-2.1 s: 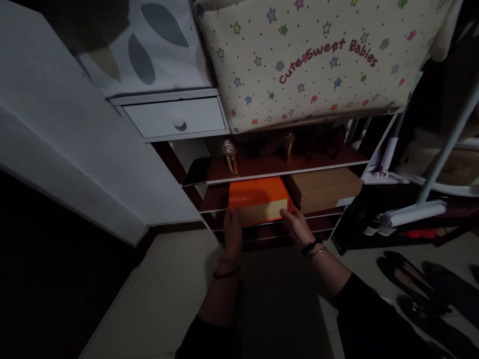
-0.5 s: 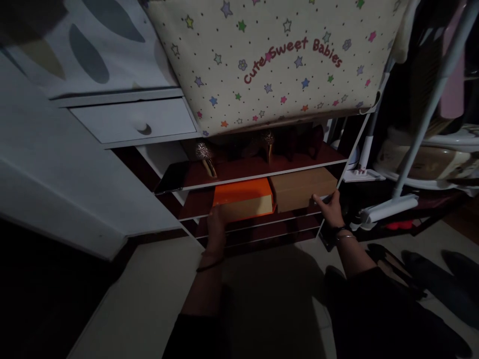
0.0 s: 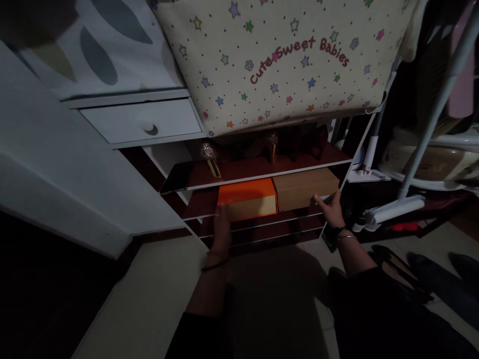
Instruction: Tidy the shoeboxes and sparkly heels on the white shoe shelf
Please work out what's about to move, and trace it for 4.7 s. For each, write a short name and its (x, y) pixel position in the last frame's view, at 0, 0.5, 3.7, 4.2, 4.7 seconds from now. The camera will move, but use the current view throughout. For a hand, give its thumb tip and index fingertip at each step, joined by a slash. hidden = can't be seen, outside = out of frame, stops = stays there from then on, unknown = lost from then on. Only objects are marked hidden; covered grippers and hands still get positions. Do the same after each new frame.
dark red high heel: (295, 143) (295, 143) (295, 143) (276, 145) (272, 147)
dark red high heel: (318, 140) (318, 140) (312, 140) (337, 135) (316, 139)
right hand: (315, 196)/(330, 184) (315, 196)/(334, 183) (297, 156)/(298, 145) (322, 139)/(335, 127) (304, 146)/(309, 133)

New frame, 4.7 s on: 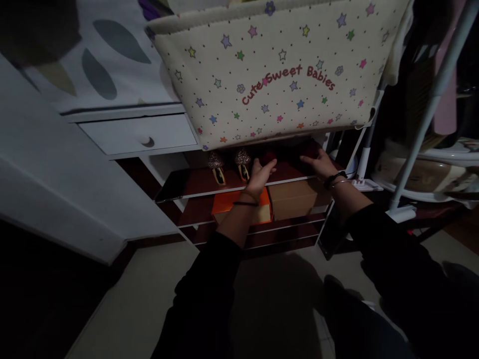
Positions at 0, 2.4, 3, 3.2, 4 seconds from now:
dark red high heel: (309, 151) (289, 157) stops
left hand: (275, 159)/(267, 156) (275, 176)/(257, 162) (262, 230)/(256, 216) (260, 234)/(246, 200) (252, 295)/(212, 225)
right hand: (298, 157)/(304, 144) (291, 173)/(301, 162) (285, 223)/(288, 216) (279, 222)/(284, 195) (302, 271)/(311, 205)

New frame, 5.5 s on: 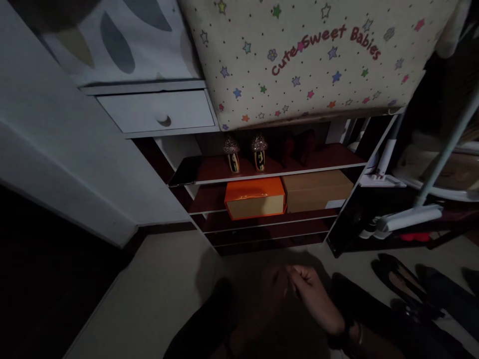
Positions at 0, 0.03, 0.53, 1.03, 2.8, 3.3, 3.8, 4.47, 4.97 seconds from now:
sparkly gold high heel: (259, 152) (259, 152) (259, 152) (259, 152) (284, 146) (283, 149) (255, 151) (246, 166) (249, 165)
left hand: (289, 264)/(287, 288) (289, 264)/(287, 288) (287, 262)/(286, 285) (274, 249)/(268, 244) unknown
right hand: (285, 264)/(295, 292) (285, 265)/(295, 293) (284, 265)/(293, 291) (299, 221)/(294, 221) (281, 174)/(274, 163) (288, 163)/(284, 156) (262, 167)/(267, 143) (262, 170)/(248, 152) (296, 164)/(297, 139)

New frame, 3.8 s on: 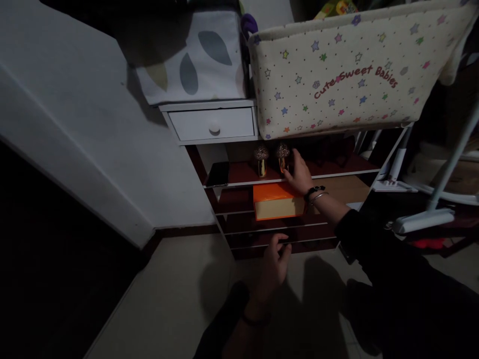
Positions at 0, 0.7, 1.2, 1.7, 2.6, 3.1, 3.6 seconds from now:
sparkly gold high heel: (283, 157) (274, 170) stops
left hand: (290, 245)/(288, 241) (291, 247)/(289, 244) (293, 247)/(292, 245) (297, 246)/(294, 245) (302, 245)/(298, 245) (299, 245)/(295, 245) (293, 246)/(290, 247)
right hand: (286, 171)/(292, 150) (287, 173)/(274, 158) (318, 169)/(319, 147) unknown

